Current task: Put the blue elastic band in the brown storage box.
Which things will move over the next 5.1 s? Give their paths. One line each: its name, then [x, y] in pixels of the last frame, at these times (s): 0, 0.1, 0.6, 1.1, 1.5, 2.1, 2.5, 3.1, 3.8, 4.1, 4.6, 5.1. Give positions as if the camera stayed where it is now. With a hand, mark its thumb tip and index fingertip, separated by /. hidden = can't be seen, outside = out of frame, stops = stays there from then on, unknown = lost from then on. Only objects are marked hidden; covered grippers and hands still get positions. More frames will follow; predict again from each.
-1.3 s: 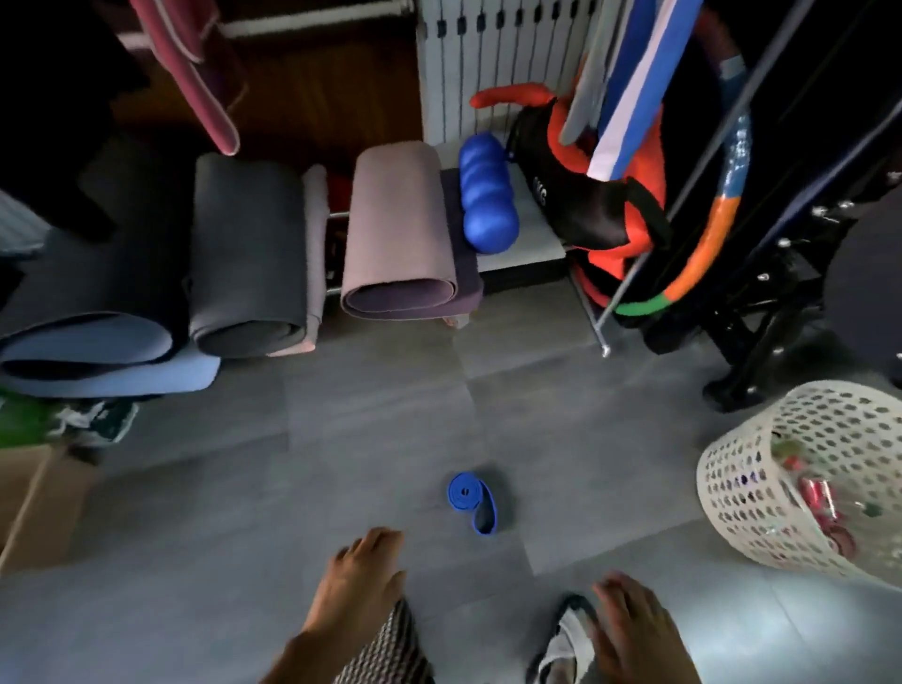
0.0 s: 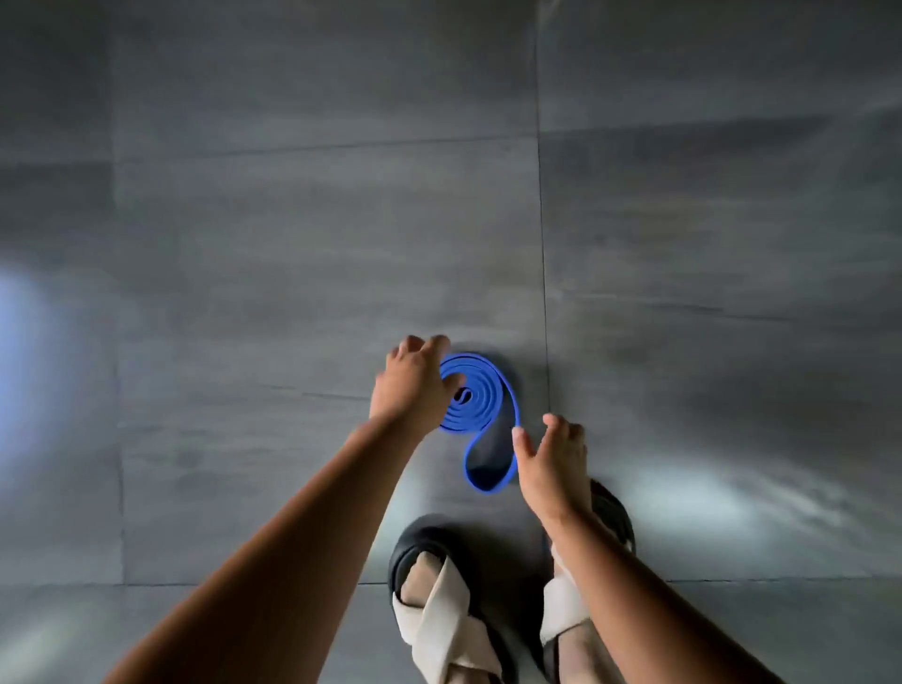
blue coiled elastic band: [471, 399] [471, 399] [479, 426] [337, 447] hidden hidden hidden outside outside outside stops
left hand: [458, 370]/[444, 336] [471, 366]/[457, 322] [476, 397]/[447, 391] [271, 443]/[300, 445] unknown
right hand: [517, 424]/[547, 414] [509, 418]/[539, 415] [491, 441]/[509, 430] [393, 427]/[401, 381] unknown

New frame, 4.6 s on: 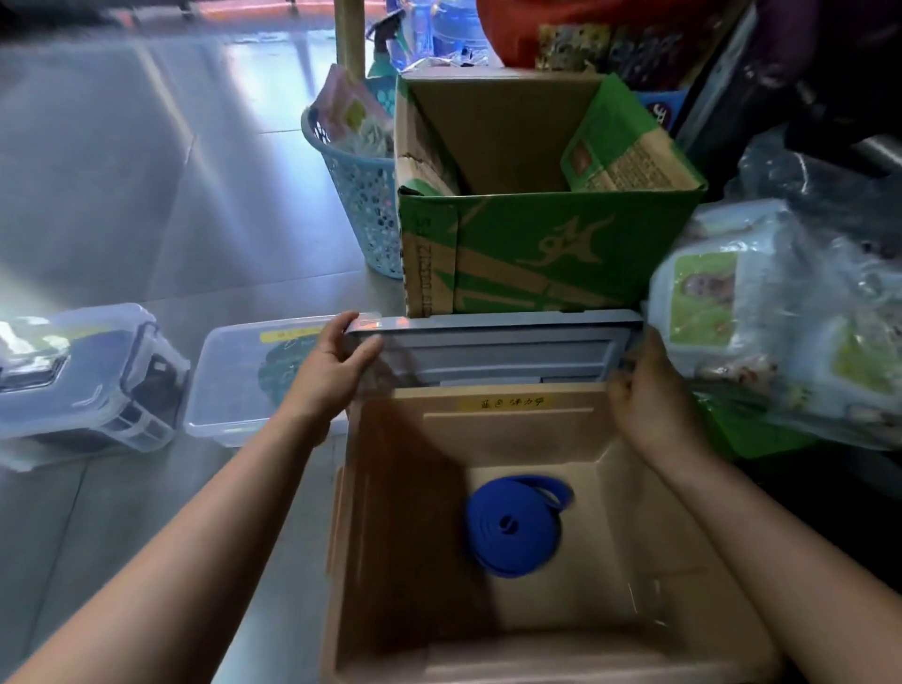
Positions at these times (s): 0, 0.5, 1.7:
gray plastic box lid with handle: [493, 351] [456, 357] [486, 494]
left hand: [374, 332]/[367, 314] [289, 323]/[294, 306] [328, 562]/[292, 512]
right hand: [612, 363]/[629, 323] [626, 340]/[617, 298] [665, 500]/[676, 499]

